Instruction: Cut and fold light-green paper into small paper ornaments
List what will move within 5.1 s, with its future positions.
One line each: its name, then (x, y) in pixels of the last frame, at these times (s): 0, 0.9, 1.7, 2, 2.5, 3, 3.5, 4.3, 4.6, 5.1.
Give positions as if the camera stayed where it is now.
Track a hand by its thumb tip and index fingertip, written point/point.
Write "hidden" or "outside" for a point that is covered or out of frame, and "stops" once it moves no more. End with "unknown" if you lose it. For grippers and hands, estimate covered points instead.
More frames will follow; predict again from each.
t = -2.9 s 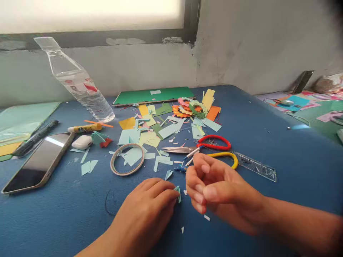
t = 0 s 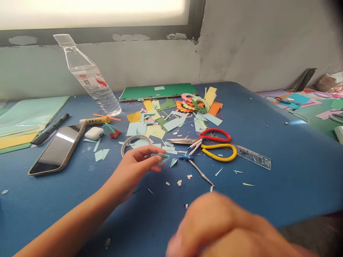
folded light-green paper ornament: (163, 158) (174, 164) (174, 169) stops
scissors with red and yellow handles: (200, 143) (200, 143) (200, 143) (200, 143) (200, 143) (198, 141) (199, 137) (194, 137) (192, 141) (193, 143)
left hand: (165, 156)/(166, 153) (177, 172)/(177, 163) (176, 174)/(177, 166) (166, 158)/(164, 157) (153, 150)/(153, 146) (149, 149)/(149, 144) (143, 151)/(149, 138) (144, 143)/(143, 139) (148, 146)/(148, 136) (150, 150)/(148, 139)
right hand: (187, 253)/(181, 246) (174, 163)/(171, 160) (176, 170)/(177, 168) (180, 156)/(180, 155) (194, 156)/(188, 157) (209, 142)/(206, 137) (213, 139)/(210, 136) (200, 146)/(197, 132) (199, 150)/(195, 136) (199, 151)/(196, 141)

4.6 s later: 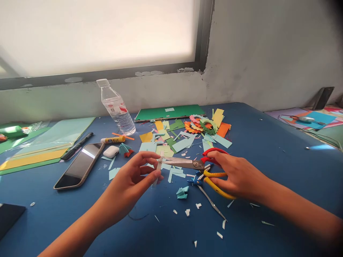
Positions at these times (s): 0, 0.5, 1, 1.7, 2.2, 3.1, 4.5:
scissors with red and yellow handles: (202, 166) (202, 168) (205, 153) (197, 174) (196, 177) stops
left hand: (160, 170)/(160, 160) (162, 174)/(160, 162) (161, 175)/(162, 164) (158, 164)/(145, 157) (158, 168)/(144, 164) (156, 170)/(138, 178) (161, 184)/(172, 169)
right hand: (210, 175)/(205, 160) (210, 177)/(206, 165) (210, 162)/(213, 155) (199, 193)/(201, 170) (198, 196)/(201, 173) (200, 191)/(202, 174) (203, 192)/(205, 172)

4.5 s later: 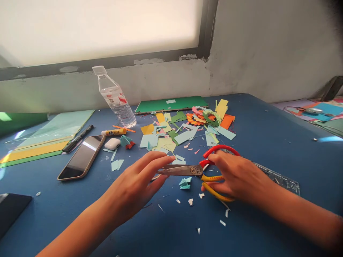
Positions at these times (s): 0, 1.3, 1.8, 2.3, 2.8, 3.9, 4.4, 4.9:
folded light-green paper ornament: (185, 183) (185, 183) (185, 183) (185, 183) (186, 182) (188, 189) (188, 187) (186, 187)
scissors with red and yellow handles: (199, 171) (204, 162) (203, 154) stops
left hand: (164, 174)/(175, 160) (147, 155)/(156, 148) (161, 170)/(170, 158) (183, 191)/(191, 174) (181, 186)/(187, 174) (195, 195)/(188, 168) (193, 189)/(186, 170) (191, 191)/(185, 176)
right hand: (205, 183)/(208, 163) (207, 171)/(212, 155) (209, 162)/(205, 154) (200, 178)/(203, 186) (196, 193)/(195, 184) (199, 193)/(200, 182) (197, 192)/(201, 201) (192, 190)/(195, 201)

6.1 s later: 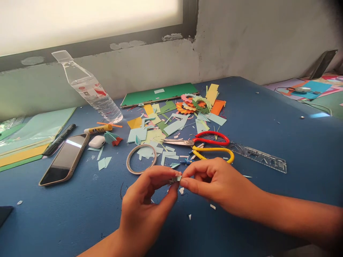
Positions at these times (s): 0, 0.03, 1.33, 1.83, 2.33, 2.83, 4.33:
folded light-green paper ornament: (175, 179) (175, 179) (175, 180) (177, 181) (180, 185) (179, 185) (174, 175)
left hand: (175, 187)/(178, 177) (175, 187)/(178, 177) (179, 184)/(173, 173) (180, 183)/(174, 171) (182, 190)/(179, 172) (180, 189)/(177, 171) (176, 182)/(177, 166)
right hand: (177, 186)/(182, 191) (177, 187)/(182, 191) (176, 182)/(189, 190) (187, 183)/(196, 183) (185, 176)/(184, 178) (183, 176)/(184, 179) (185, 183)/(183, 180)

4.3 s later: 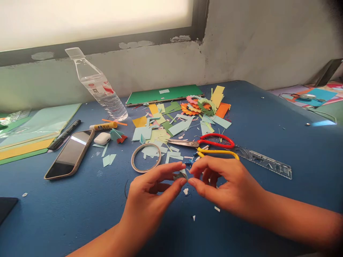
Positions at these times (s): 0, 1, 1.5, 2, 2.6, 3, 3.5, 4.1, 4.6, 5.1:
folded light-green paper ornament: (181, 175) (184, 174) (186, 176) (187, 177) (189, 179) (188, 176) (189, 179) (191, 180) (185, 173) (176, 167)
left hand: (183, 181)/(184, 166) (182, 180)/(186, 170) (185, 184)/(192, 175) (186, 185)/(194, 174) (184, 186)/(200, 178) (185, 182)/(193, 173) (186, 187)/(197, 179) (190, 185)/(195, 177) (185, 175)/(183, 169) (176, 165)/(174, 160)
right hand: (192, 183)/(190, 180) (192, 181)/(190, 187) (193, 181)/(190, 188) (192, 179)/(192, 187) (192, 178)/(193, 183) (191, 176)/(186, 179) (196, 177)/(191, 180) (196, 177)/(193, 182) (201, 180)/(198, 180) (204, 155)/(209, 162)

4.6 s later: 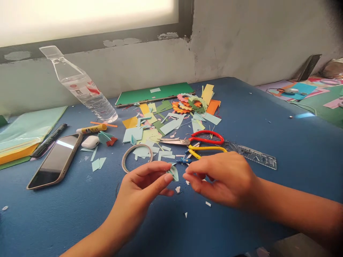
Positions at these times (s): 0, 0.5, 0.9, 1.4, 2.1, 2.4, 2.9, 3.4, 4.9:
folded light-green paper ornament: (173, 173) (165, 166) (163, 165) (163, 171) (169, 180) (170, 180) (171, 182) (170, 182) (172, 185)
silver and blue drawing compass: (184, 162) (184, 162) (182, 160) (186, 133) (236, 188) (236, 190) (233, 178) (235, 185) (234, 195)
left hand: (173, 175)/(171, 168) (165, 165)/(164, 160) (163, 165)/(162, 160) (166, 171)/(164, 163) (171, 183)/(167, 174) (171, 183)/(169, 174) (172, 186)/(170, 176) (173, 184)/(170, 175) (175, 187)/(173, 177)
right hand: (188, 178)/(187, 178) (193, 153)/(199, 159) (198, 174)/(203, 180) (197, 145)/(204, 155) (194, 191)/(202, 190) (194, 195)/(200, 193) (193, 191)/(203, 191) (195, 190)/(206, 193) (193, 195)/(197, 196)

